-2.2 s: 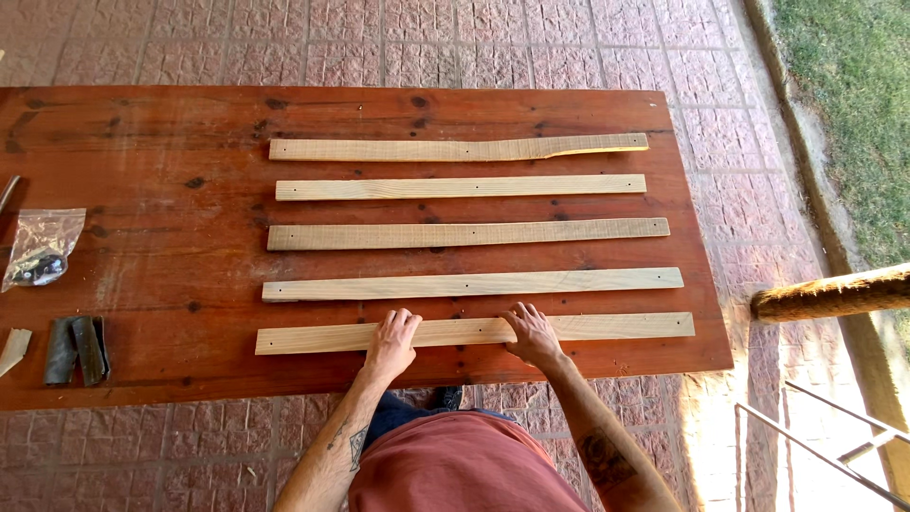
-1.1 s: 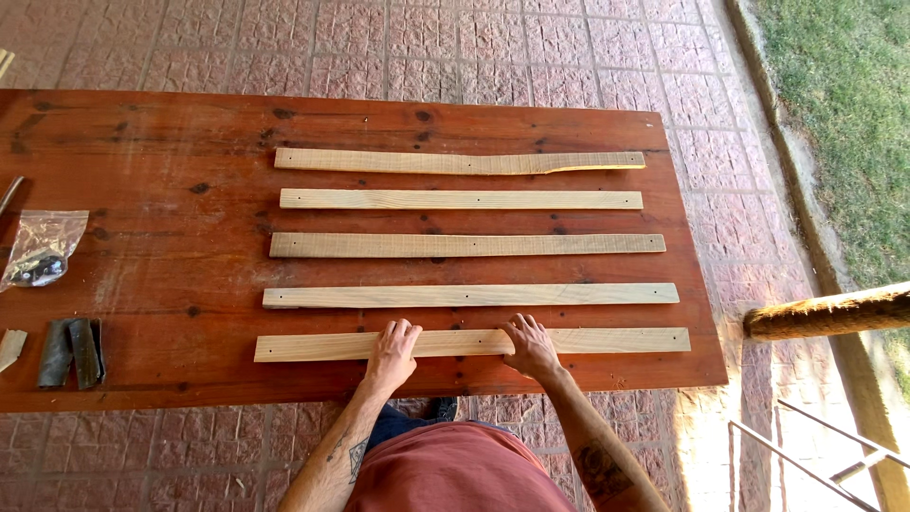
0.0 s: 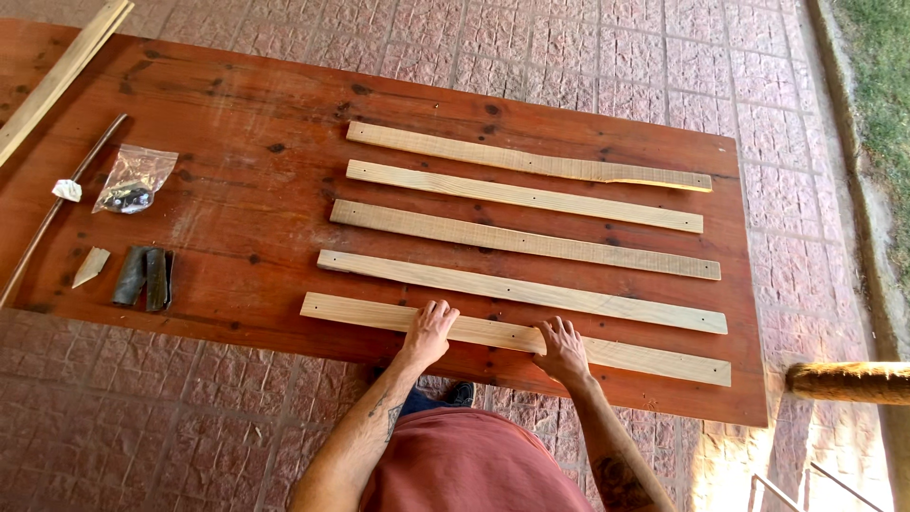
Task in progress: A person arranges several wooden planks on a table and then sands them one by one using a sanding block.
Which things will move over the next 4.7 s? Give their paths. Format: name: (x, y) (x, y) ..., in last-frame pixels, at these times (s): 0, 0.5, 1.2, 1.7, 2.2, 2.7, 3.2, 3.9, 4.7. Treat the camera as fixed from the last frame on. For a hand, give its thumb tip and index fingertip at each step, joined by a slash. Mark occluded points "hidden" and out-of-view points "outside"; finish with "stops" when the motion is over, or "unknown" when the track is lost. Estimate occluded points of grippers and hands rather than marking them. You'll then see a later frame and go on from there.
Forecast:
dark folded sandpaper piece: (158, 279) (158, 279) (158, 279) (158, 279) (162, 272) (183, 257) (343, 304) (457, 284) (382, 140)
left hand: (438, 335)/(452, 320) (445, 340)/(459, 316) (406, 362)/(413, 364) (285, 327)/(288, 318) (182, 285)/(163, 275) (178, 283)/(177, 268) (334, 317)/(342, 308) (445, 300)/(454, 287) (355, 151)/(361, 109)
right hand: (536, 358)/(535, 326) (536, 356)/(536, 326) (469, 357)/(484, 368) (339, 336)/(357, 344) (240, 300)/(259, 311) (270, 294)/(276, 301) (340, 307)/(344, 308) (451, 298)/(458, 292) (387, 155)/(377, 139)

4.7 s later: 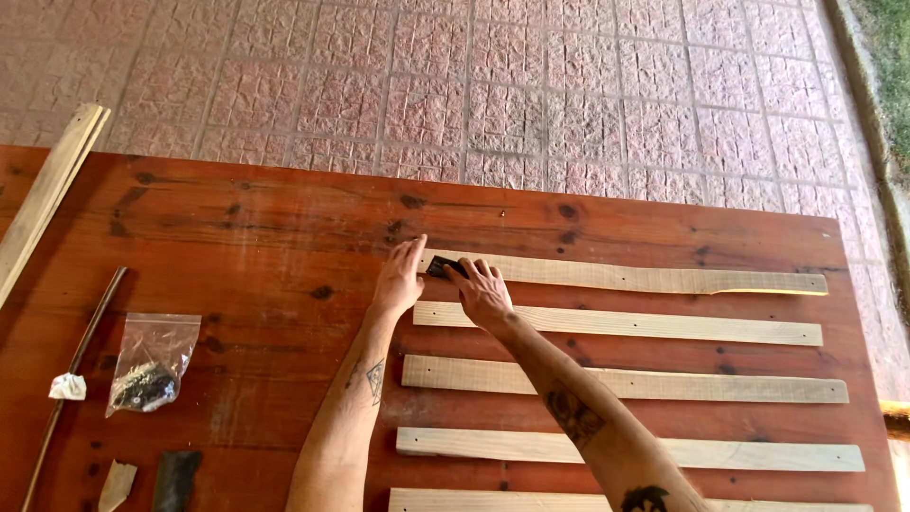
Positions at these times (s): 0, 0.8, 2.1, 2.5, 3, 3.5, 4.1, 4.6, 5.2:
dark folded sandpaper piece: (454, 270) (464, 254) (520, 267) (539, 272) (572, 270) (582, 274) (612, 269) (623, 272) (618, 286)
left hand: (417, 280)/(424, 235) (407, 276)/(427, 241) (456, 293)/(461, 273) (506, 295)/(513, 260) (514, 286)/(527, 256) (525, 286)/(536, 261) (548, 288)/(541, 265) stops
right hand: (461, 289)/(447, 269) (475, 276)/(455, 254) (521, 286)/(503, 266) (539, 292)/(520, 277) (571, 289)/(557, 271) (583, 291)/(565, 276) (612, 288)/(598, 269) (622, 294)/(609, 272) (620, 305)/(602, 288)

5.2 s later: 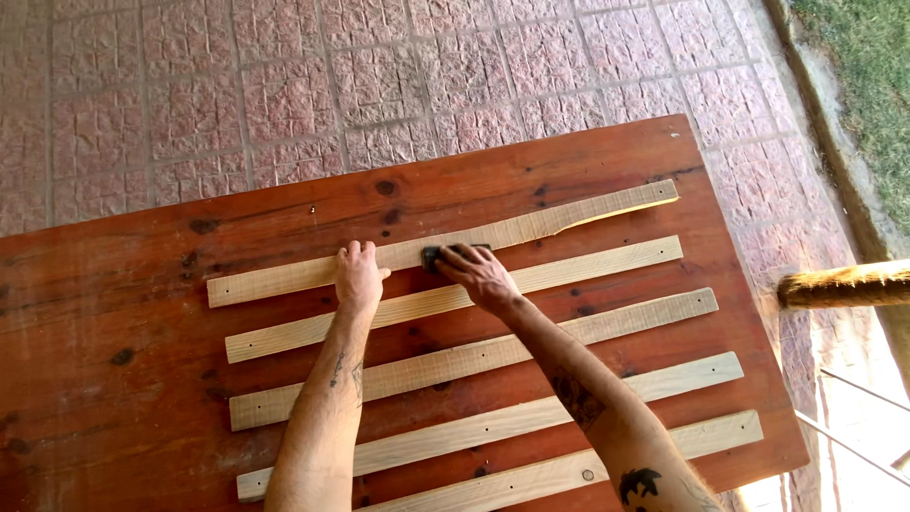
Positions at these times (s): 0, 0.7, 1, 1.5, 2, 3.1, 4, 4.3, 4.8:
dark folded sandpaper piece: (449, 257) (483, 238) (514, 226) (521, 227) (540, 230) (582, 223) (636, 204) (657, 200) (667, 194)
left hand: (389, 273)/(370, 253) (389, 276)/(370, 254) (387, 274)/(369, 253) (462, 264)/(467, 230) (494, 258)/(490, 228) (494, 256)/(489, 227) (551, 237)/(569, 216) stops
right hand: (462, 275)/(436, 263) (496, 255)/(471, 240) (514, 244)/(499, 226) (524, 249)/(509, 226) (541, 249)/(524, 230) (593, 245)/(570, 225) (639, 228)/(625, 202) (657, 229)/(650, 198) (666, 216)/(661, 190)

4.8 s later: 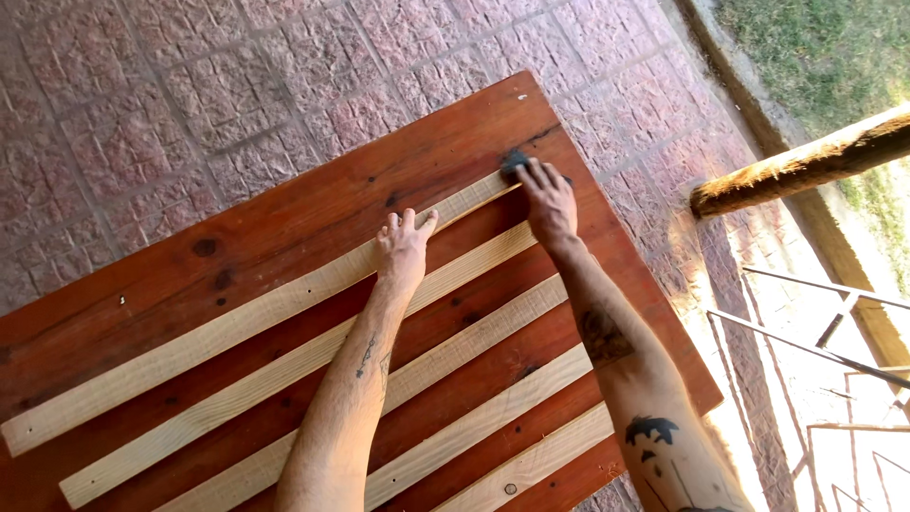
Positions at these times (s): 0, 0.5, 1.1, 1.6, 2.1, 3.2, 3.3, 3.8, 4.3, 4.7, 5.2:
dark folded sandpaper piece: (526, 169) (534, 171) (481, 283) (219, 474) (106, 488) (124, 444) (130, 462) (150, 449) (145, 462) (171, 433) (192, 414)
left hand: (422, 247)/(433, 217) (424, 246)/(433, 217) (401, 331)/(403, 301) outside/(147, 511) outside/(28, 481) (94, 501)/(46, 471) (95, 500)/(51, 470) (131, 480)/(98, 454) (126, 478)/(106, 450) (162, 456)/(146, 427) (151, 461)/(142, 430)
right hand: (532, 192)/(518, 167) (544, 192)/(529, 173) (487, 302)/(472, 291) (243, 485)/(210, 489) (122, 505)/(96, 498) (145, 463)/(113, 455) (152, 475)/(123, 477) (173, 468)/(176, 466) (166, 479)/(166, 479) (190, 455)/(151, 444) (208, 436)/(174, 424)

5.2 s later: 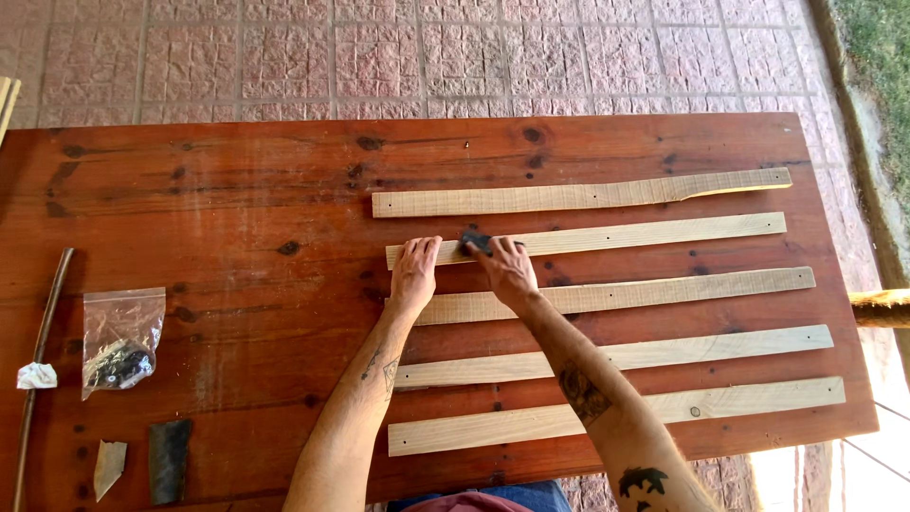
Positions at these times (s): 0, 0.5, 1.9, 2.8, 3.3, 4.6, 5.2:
dark folded sandpaper piece: (485, 243) (501, 242) (513, 250) (518, 242) (546, 235) (585, 228) (594, 232)
left hand: (425, 268)/(438, 240) (425, 270)/(437, 240) (461, 265)/(471, 244) (462, 263)/(471, 240) (497, 263)/(492, 237) (516, 267)/(517, 242) (528, 265)/(520, 240)
right hand: (486, 265)/(469, 244) (509, 261)/(488, 245) (517, 273)/(501, 263) (526, 261)/(500, 244) (550, 256)/(531, 236) (584, 246)/(567, 229) (594, 257)/(578, 232)

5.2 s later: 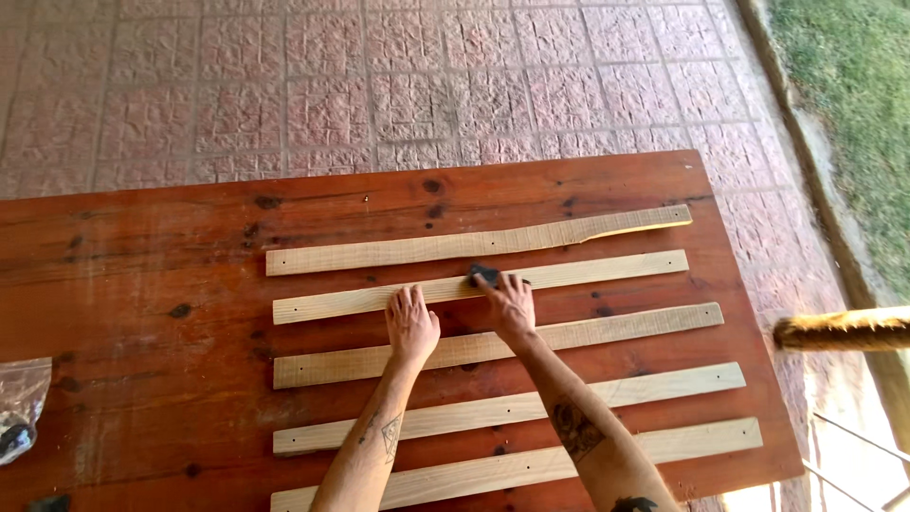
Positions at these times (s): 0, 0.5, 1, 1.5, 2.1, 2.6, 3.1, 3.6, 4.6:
dark folded sandpaper piece: (492, 277) (500, 284) (514, 287) (537, 283) (573, 274) (587, 275) (611, 274) (655, 261) (682, 262)
left hand: (428, 314)/(418, 290) (448, 317)/(456, 293) (453, 312)/(454, 294) (485, 313)/(494, 297) (513, 296)/(511, 273) (511, 295)/(510, 274) (527, 295)/(527, 272) stops
right hand: (494, 302)/(477, 278) (507, 304)/(483, 288) (525, 306)/(499, 295) (542, 300)/(520, 290) (579, 291)/(557, 277) (594, 294)/(572, 280) (616, 292)/(594, 277) (656, 285)/(641, 259) (688, 284)/(670, 264)

